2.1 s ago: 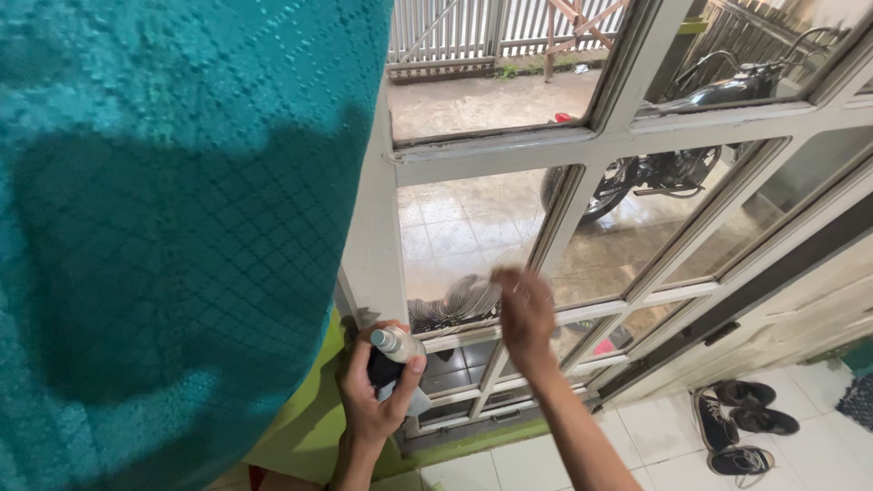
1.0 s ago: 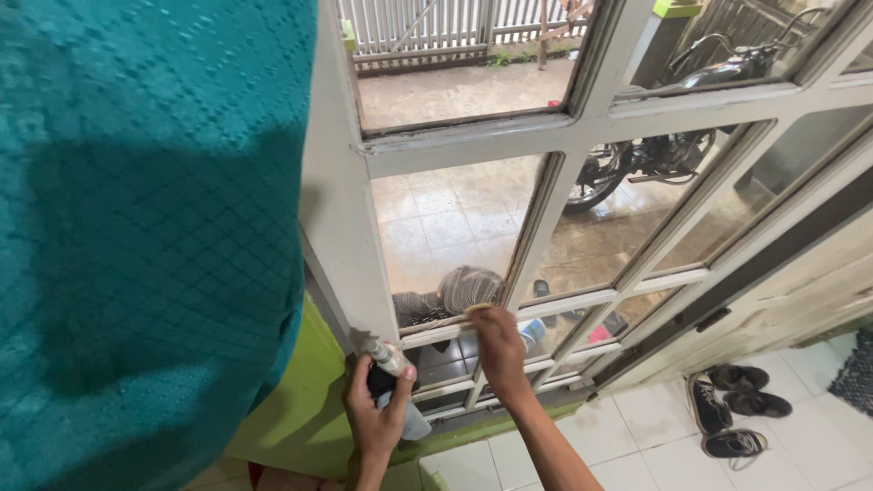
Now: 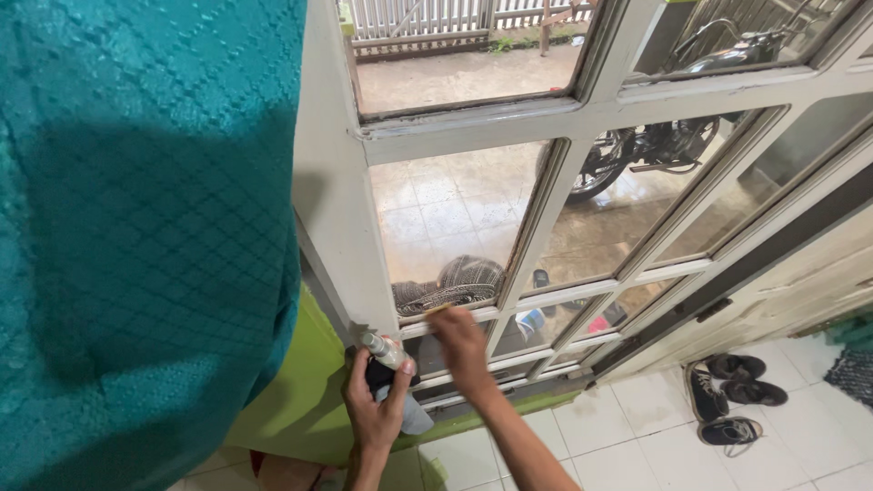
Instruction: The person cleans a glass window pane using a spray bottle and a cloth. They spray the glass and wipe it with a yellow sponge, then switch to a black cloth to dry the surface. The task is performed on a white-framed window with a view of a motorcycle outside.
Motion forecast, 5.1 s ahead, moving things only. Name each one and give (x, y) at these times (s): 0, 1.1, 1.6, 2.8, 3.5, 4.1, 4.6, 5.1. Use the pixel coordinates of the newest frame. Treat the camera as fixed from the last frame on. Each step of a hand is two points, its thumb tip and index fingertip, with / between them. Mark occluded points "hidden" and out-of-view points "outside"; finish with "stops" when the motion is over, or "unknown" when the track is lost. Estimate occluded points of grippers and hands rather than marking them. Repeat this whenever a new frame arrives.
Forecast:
small yellow sponge: (438, 312) (493, 293) (496, 288) (476, 289) (481, 298) (489, 288) (487, 284) (483, 285)
right hand: (438, 330)/(431, 314) (491, 304)/(489, 296) (493, 301)/(492, 292) (475, 294)/(484, 278) (471, 316)/(476, 309) (485, 298)/(486, 290) (484, 298)/(485, 285) (476, 299)/(472, 288)

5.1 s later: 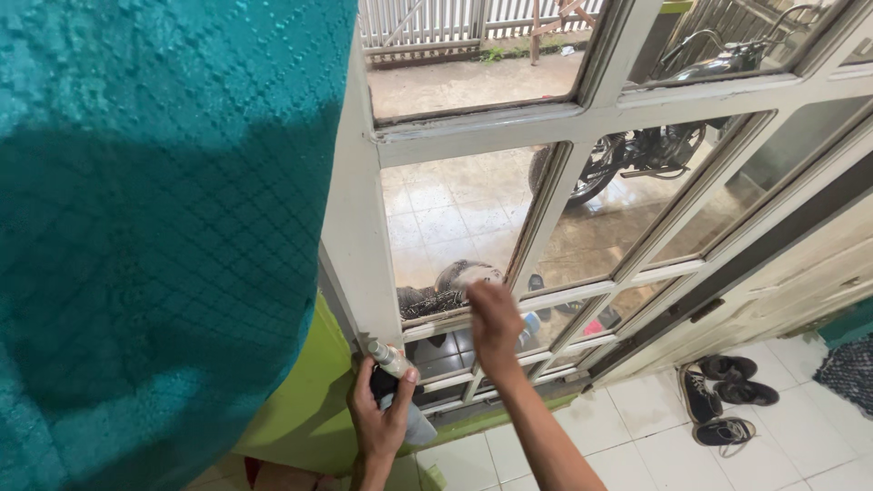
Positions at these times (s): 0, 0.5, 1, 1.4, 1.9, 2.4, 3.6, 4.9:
small yellow sponge: (479, 284) (455, 298) (459, 298) (442, 299) (442, 307) (427, 307) (415, 319) (408, 326)
right hand: (473, 298)/(469, 287) (456, 311)/(452, 298) (465, 312)/(460, 297) (444, 315)/(439, 302) (449, 321)/(443, 308) (442, 319)/(433, 304) (430, 332)/(418, 314) (427, 342)/(409, 322)

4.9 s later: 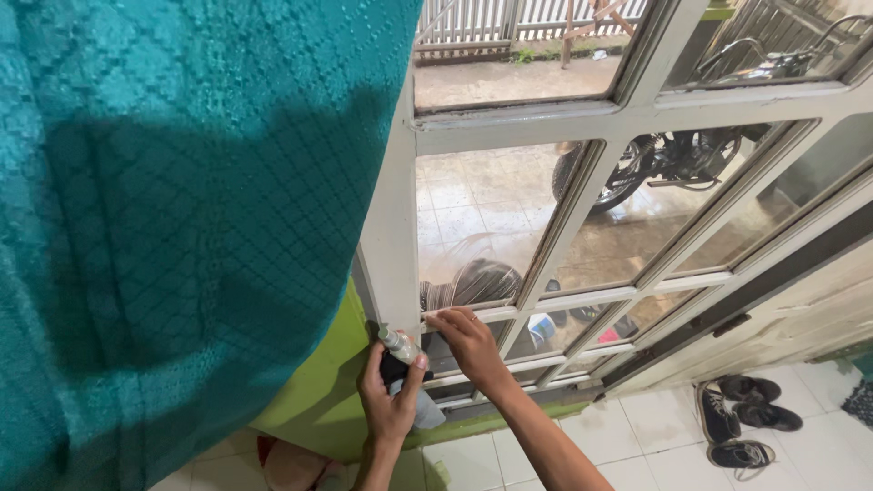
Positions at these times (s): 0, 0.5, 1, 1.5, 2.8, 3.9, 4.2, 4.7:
small yellow sponge: (428, 318) (427, 313) (453, 236) (471, 271) (494, 298) (505, 295) stops
right hand: (446, 335)/(430, 313) (442, 333)/(425, 313) (469, 252)/(460, 235) (483, 273)/(470, 265) (504, 315)/(493, 299) (501, 304)/(511, 293) (502, 304)/(513, 290) (502, 301)/(520, 289)

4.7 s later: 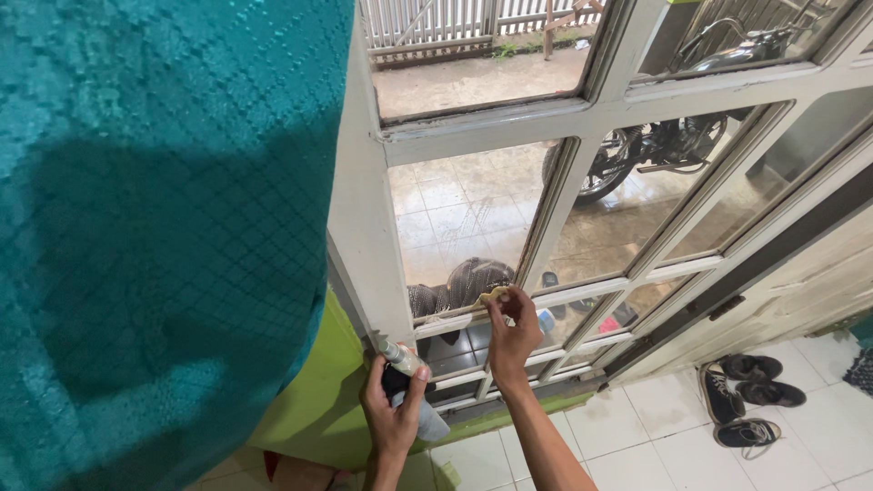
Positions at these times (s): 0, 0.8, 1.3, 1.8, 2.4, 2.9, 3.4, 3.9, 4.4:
small yellow sponge: (495, 296) (524, 293) (490, 297) (487, 295) (497, 294) (440, 310) (451, 304) (451, 289) (451, 293)
right hand: (490, 300)/(507, 288) (524, 299)/(534, 305) (483, 306)/(488, 298) (483, 309)/(483, 301) (486, 305)/(491, 295) (439, 328)/(434, 316) (453, 320)/(445, 308) (443, 308)/(442, 297) (454, 313)/(445, 302)

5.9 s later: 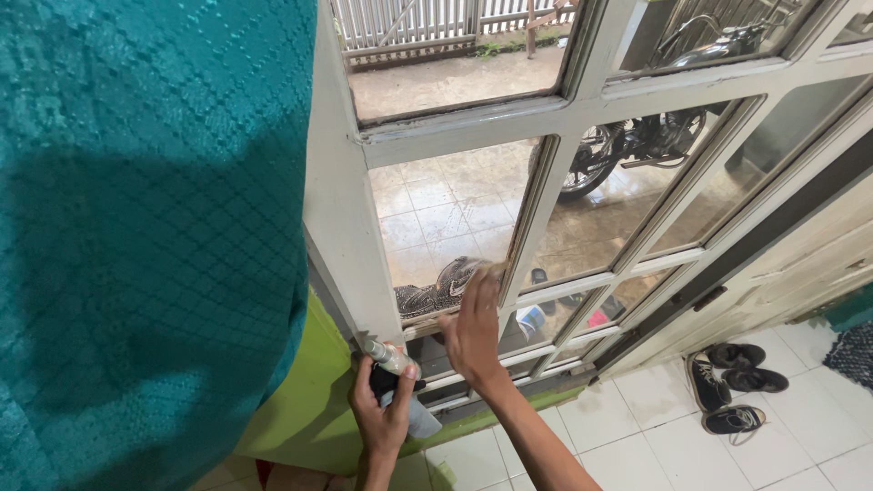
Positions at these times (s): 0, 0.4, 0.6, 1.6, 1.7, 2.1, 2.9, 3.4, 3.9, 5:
small spray bottle bunched with black cloth: (387, 368) (387, 370) (388, 371) (382, 372) (381, 371) (385, 365) (389, 358) (386, 356) (380, 359) (366, 338)
small yellow sponge: (488, 271) (479, 268) (468, 249) (462, 253) (474, 261) (480, 251) (457, 217) (448, 227) (452, 211) (426, 172)
left hand: (408, 368)/(396, 351) (407, 367)/(395, 350) (410, 368)/(397, 352) (402, 369)/(388, 351) (403, 367)/(389, 350) (406, 360)/(392, 343) (410, 353)/(394, 335) (408, 354)/(391, 334) (402, 356)/(387, 338) (394, 338)/(368, 307)
right hand: (441, 315)/(482, 270) (424, 312)/(468, 266) (413, 308)/(455, 256) (416, 316)/(450, 259) (434, 310)/(463, 258) (439, 307)/(471, 252) (418, 291)/(447, 225) (412, 298)/(437, 230) (408, 291)/(445, 213) (389, 267)/(413, 191)

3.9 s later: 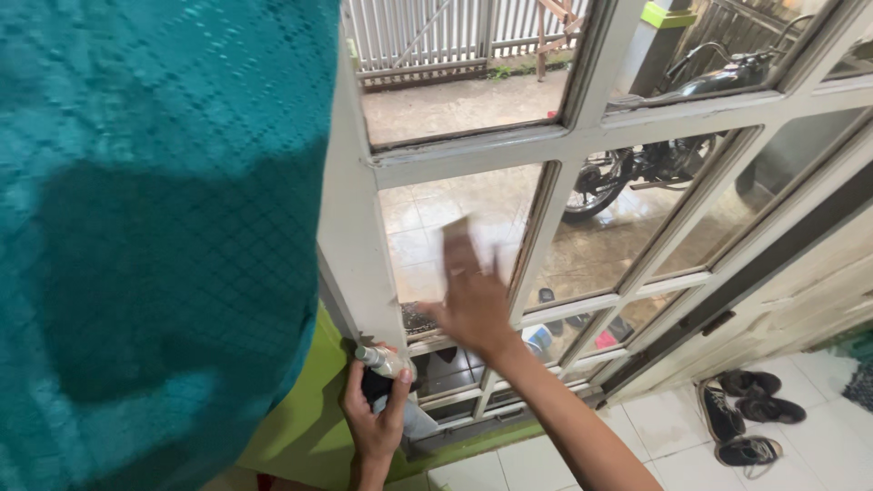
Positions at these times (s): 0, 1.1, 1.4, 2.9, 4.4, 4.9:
small spray bottle bunched with black cloth: (381, 372) (367, 350) (364, 351) (366, 353) (367, 352) (382, 335)
small yellow sponge: (456, 229) (431, 191) (439, 193) (463, 252) (445, 193) (487, 208)
left hand: (403, 370)/(389, 351) (395, 351)/(371, 320) (393, 351)/(370, 321) (394, 352)/(372, 323) (393, 351)/(370, 322) (408, 335)/(385, 306)
right hand: (410, 305)/(448, 231) (393, 282)/(418, 209) (403, 274)/(430, 200) (418, 311)/(452, 259) (399, 283)/(433, 209) (435, 280)/(474, 213)

